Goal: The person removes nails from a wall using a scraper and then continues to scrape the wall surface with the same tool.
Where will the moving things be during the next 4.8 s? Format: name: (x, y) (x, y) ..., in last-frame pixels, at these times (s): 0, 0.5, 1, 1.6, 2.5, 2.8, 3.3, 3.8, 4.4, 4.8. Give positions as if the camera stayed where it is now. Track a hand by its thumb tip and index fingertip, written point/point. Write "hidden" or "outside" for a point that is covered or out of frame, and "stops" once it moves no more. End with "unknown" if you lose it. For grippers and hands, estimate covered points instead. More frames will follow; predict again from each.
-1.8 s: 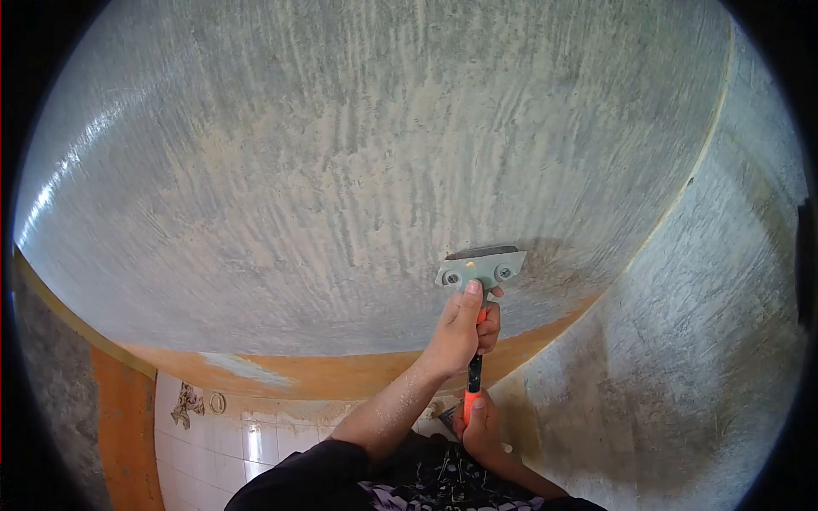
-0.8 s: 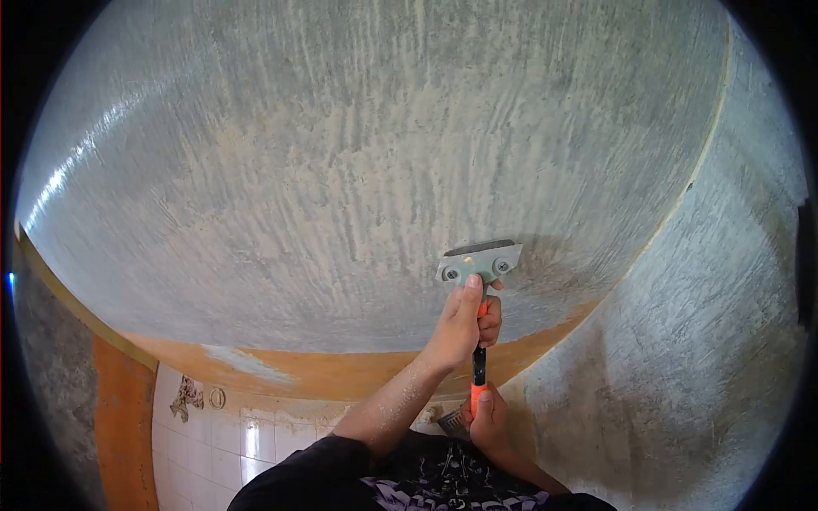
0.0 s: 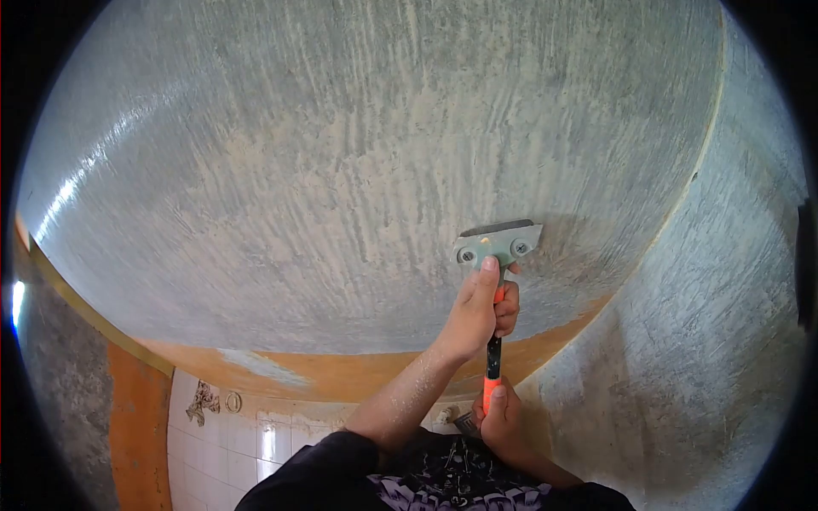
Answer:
wall scraper with orange and black handle: (496, 317) (490, 327) (489, 325) (491, 326) (492, 336) (493, 335) (496, 333) (433, 364) (368, 349) (358, 349)
right hand: (499, 385)/(478, 388) (495, 391)/(477, 395) (491, 389)/(475, 397) (494, 386)/(476, 394) (495, 392)/(481, 395) (496, 393)/(480, 395) (499, 392)/(485, 399) (451, 413)/(440, 415) (391, 423)/(373, 391) (376, 420)/(362, 388)

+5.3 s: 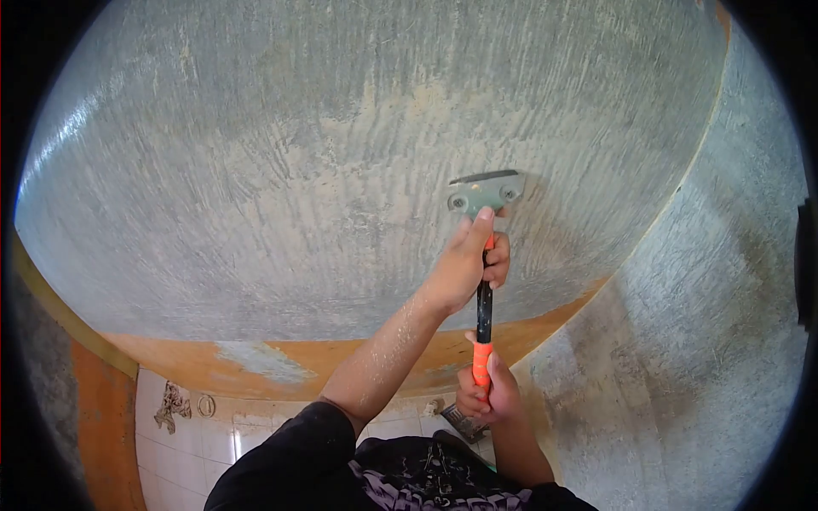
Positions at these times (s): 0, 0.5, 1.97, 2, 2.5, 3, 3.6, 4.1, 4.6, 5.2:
wall scraper with orange and black handle: (486, 287) (489, 289) (481, 285) (480, 288) (480, 283) (480, 277) (485, 267) (486, 278) (498, 267) (495, 271)
left hand: (486, 208)/(507, 223) (493, 215)/(512, 232) (484, 208)/(507, 225) (483, 210)/(506, 226) (485, 204)/(508, 219) (483, 199)/(508, 212) (488, 180)/(513, 197) (492, 188)/(517, 205) (509, 175)/(531, 195) (505, 183)/(531, 201)
right hand: (499, 355)/(466, 335) (500, 358)/(469, 340) (491, 357)/(459, 337) (490, 358)/(458, 338) (491, 357)/(459, 335) (491, 353)/(458, 333) (495, 346)/(459, 325) (498, 351)/(462, 330) (507, 342)/(470, 319) (500, 345)/(466, 323)

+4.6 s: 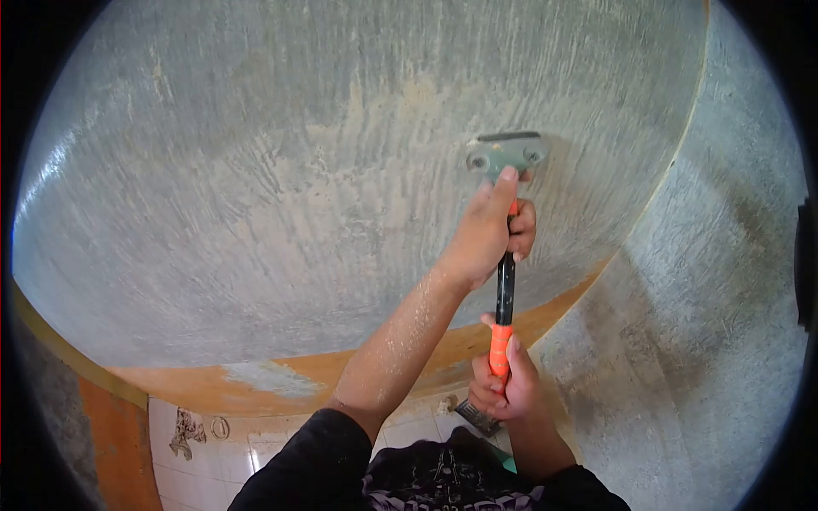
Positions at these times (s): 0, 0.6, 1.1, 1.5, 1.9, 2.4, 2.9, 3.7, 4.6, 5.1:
wall scraper with orange and black handle: (506, 262) (503, 267) (487, 315) (506, 284) (517, 262) (515, 269) (524, 258) (530, 252) (553, 238) (549, 234)
left hand: (509, 167)/(533, 185) (506, 175)/(533, 191) (465, 253)/(494, 260) (501, 206)/(524, 219) (513, 175)/(537, 191) (517, 184)/(536, 198) (527, 173)/(543, 189) (525, 169)/(544, 182) (544, 160)/(560, 163) (544, 160)/(562, 166)
right hand: (522, 337)/(481, 318) (515, 341)/(478, 322) (511, 374)/(500, 357) (524, 348)/(500, 333) (531, 336)/(503, 319) (530, 339)/(499, 323) (538, 331)/(506, 316) (548, 322)/(516, 311) (563, 307)/(538, 292) (561, 313)/(538, 296)

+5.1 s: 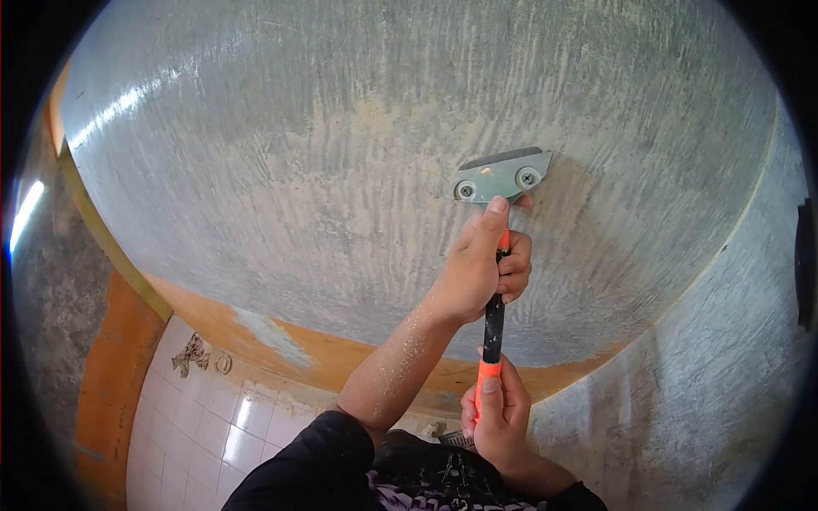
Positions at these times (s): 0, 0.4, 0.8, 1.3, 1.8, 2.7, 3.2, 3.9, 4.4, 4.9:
wall scraper with orange and black handle: (496, 286) (486, 288) (437, 375) (438, 406) (469, 396) (474, 388) (459, 391) (394, 377) (387, 383) (391, 400)
left hand: (495, 196)/(534, 209) (495, 198)/(530, 216) (438, 340)/(450, 351) (435, 375)/(437, 388) (459, 376)/(463, 379) (460, 372)/(467, 374) (446, 371)/(452, 371) (378, 356)/(388, 358) (378, 362)/(386, 370) (382, 369)/(403, 378)
right hand: (487, 379)/(480, 351) (470, 373)/(460, 348) (438, 427)/(438, 419) (453, 441)/(446, 439) (490, 423)/(483, 429) (498, 412)/(500, 424) (479, 417)/(482, 428) (417, 401)/(426, 412) (403, 418)/(404, 428) (389, 440)/(389, 441)

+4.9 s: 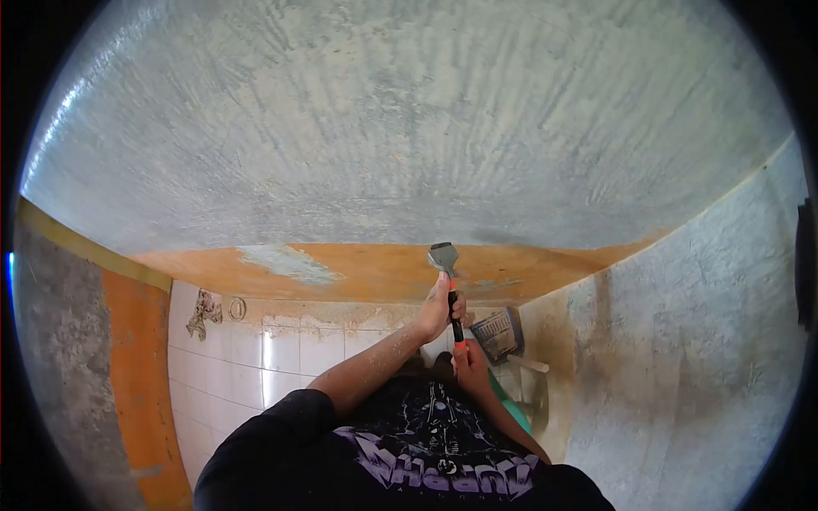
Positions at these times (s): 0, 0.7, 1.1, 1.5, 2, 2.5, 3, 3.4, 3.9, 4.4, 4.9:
wall scraper with orange and black handle: (454, 305) (409, 303) (381, 298) (382, 288) (384, 290) (387, 292) (387, 290) (395, 287) (395, 292) (400, 291) (407, 289)
left hand: (443, 272)/(466, 277) (417, 270)/(431, 288) (396, 268)/(403, 286) (402, 260)/(405, 279) (409, 261)/(408, 279) (411, 261)/(410, 279) (413, 261)/(410, 278) (419, 259)/(417, 278) (423, 259)/(420, 278) (428, 262)/(423, 277) (436, 264)/(429, 277)
right hand: (456, 350)/(455, 350) (398, 333)/(385, 341) (368, 323)/(352, 331) (367, 313)/(351, 317) (370, 313)/(352, 319) (373, 315)/(353, 322) (371, 312)/(352, 318) (375, 311)/(355, 318) (380, 312)/(359, 318) (385, 313)/(363, 321) (390, 314)/(368, 323)

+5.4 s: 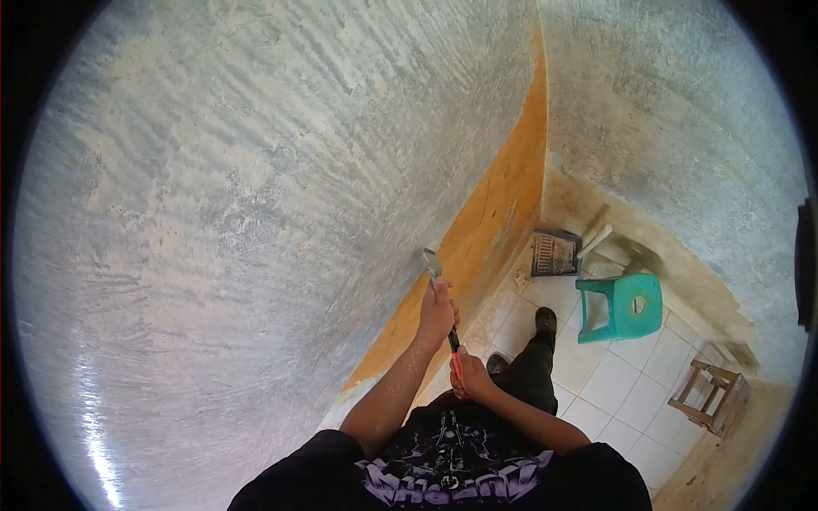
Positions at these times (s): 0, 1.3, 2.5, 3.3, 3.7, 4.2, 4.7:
wall scraper with orange and black handle: (449, 318) (480, 271) (454, 313) (462, 306) (468, 293) (471, 288) (484, 273)
left hand: (440, 275)/(450, 287) (473, 223)/(481, 236) (444, 272)/(453, 279) (451, 264)/(457, 273) (459, 250)/(465, 260) (462, 242)/(467, 254) (473, 226)/(478, 239)
right hand: (461, 346)/(453, 371) (492, 298)/(482, 325) (467, 340)/(459, 363) (475, 334)/(468, 358) (482, 321)/(475, 347) (483, 319)/(475, 343) (497, 302)/(490, 327)

